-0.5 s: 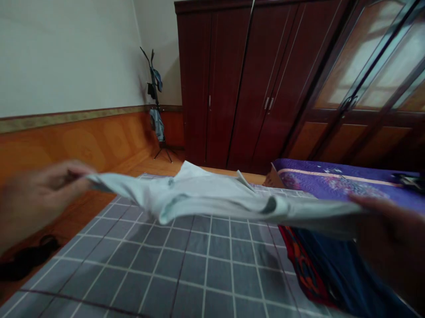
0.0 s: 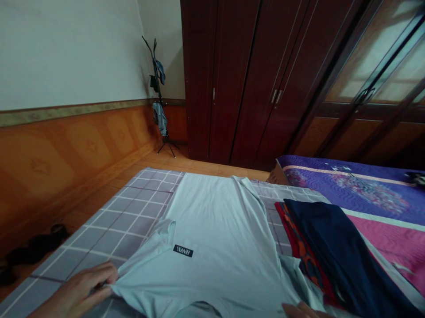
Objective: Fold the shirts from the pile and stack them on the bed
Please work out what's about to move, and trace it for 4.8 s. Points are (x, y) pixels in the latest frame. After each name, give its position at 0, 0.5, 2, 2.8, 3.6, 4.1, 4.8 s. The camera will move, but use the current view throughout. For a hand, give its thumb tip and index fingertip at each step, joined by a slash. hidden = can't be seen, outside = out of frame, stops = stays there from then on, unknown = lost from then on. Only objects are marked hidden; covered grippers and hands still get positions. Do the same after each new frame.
light grey t-shirt: hidden (212, 251) (216, 233) (219, 228) (220, 228) (219, 226) (218, 234)

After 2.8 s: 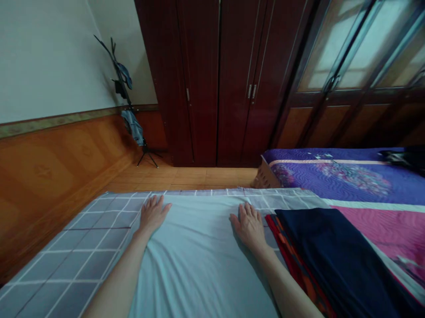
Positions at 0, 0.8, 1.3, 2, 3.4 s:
light grey t-shirt: (199, 265) (201, 265) (198, 264) (196, 280) (190, 298)
left hand: (169, 204)/(162, 196) (166, 202)/(161, 195) (181, 206)/(175, 193) (169, 253)/(167, 227) outside
right hand: (234, 215)/(242, 205) (236, 214)/(244, 203) (222, 224)/(229, 207) (222, 223)/(228, 207) (221, 225)/(225, 208)

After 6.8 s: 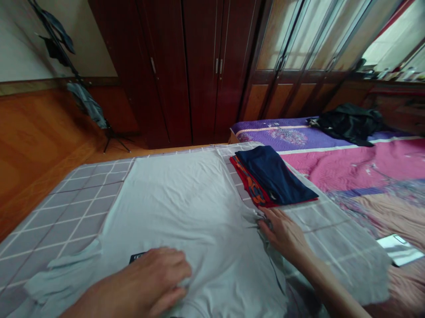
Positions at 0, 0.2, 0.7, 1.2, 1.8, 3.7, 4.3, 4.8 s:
light grey t-shirt: (183, 225) (179, 217) (175, 219) (168, 223) (162, 219) (163, 219) (164, 223) (166, 224)
right hand: (261, 220)/(259, 211) (263, 222)/(265, 224) (273, 228)/(274, 217) (260, 224)/(256, 210) (271, 272)/(258, 260) (242, 286)/(236, 287) (236, 283)/(230, 279) (240, 272)/(234, 276)

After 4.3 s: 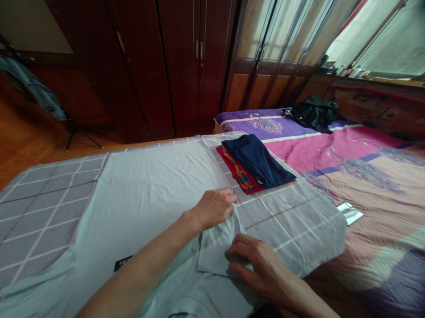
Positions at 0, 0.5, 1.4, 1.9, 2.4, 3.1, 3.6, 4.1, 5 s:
light grey t-shirt: (153, 221) (155, 221) (170, 212) (170, 205) (177, 201) (178, 203) stops
left hand: (229, 206)/(231, 207) (244, 225)/(241, 203) (241, 215)/(237, 191) (19, 261)/(13, 241) outside (83, 305)/(92, 265) (88, 252)/(104, 234) (105, 227)/(108, 215) outside
right hand: (232, 266)/(226, 264) (235, 255)/(230, 259) unknown

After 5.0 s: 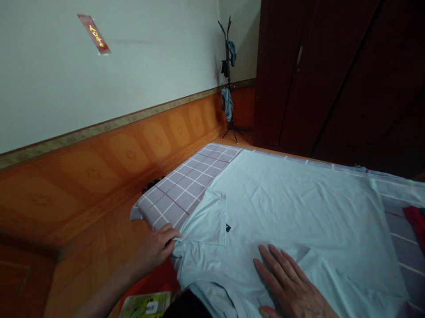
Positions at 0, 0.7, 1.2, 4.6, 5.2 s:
light grey t-shirt: (276, 225) (278, 228) (277, 226) (256, 252) (270, 208)
left hand: (172, 238)/(180, 239) (194, 234)/(196, 239) (221, 218)/(223, 202) (183, 231)/(190, 243) (239, 164)/(239, 163)
right hand: (266, 298)/(254, 264) (268, 300)/(255, 264) (269, 300)/(255, 263) outside (340, 189)/(343, 193)

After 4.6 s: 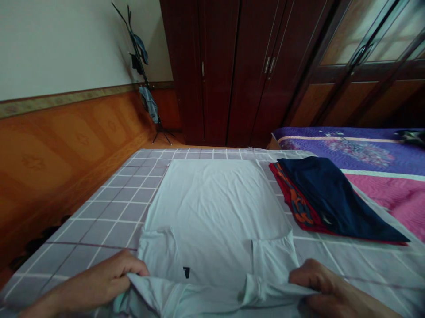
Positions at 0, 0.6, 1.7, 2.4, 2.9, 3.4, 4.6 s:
light grey t-shirt: (214, 238) (213, 195) (215, 194) (214, 216) (217, 205) (213, 209) (213, 207)
left hand: (130, 276)/(145, 282) (179, 164)/(179, 164) (153, 214)/(156, 204) (211, 185)/(214, 183) (208, 184)/(206, 172) (181, 172)/(174, 165) (175, 171)/(178, 169)
right hand: (311, 297)/(288, 294) (246, 164)/(248, 166) (295, 221)/(282, 220) (225, 191)/(222, 189) (225, 192)/(227, 177) stops

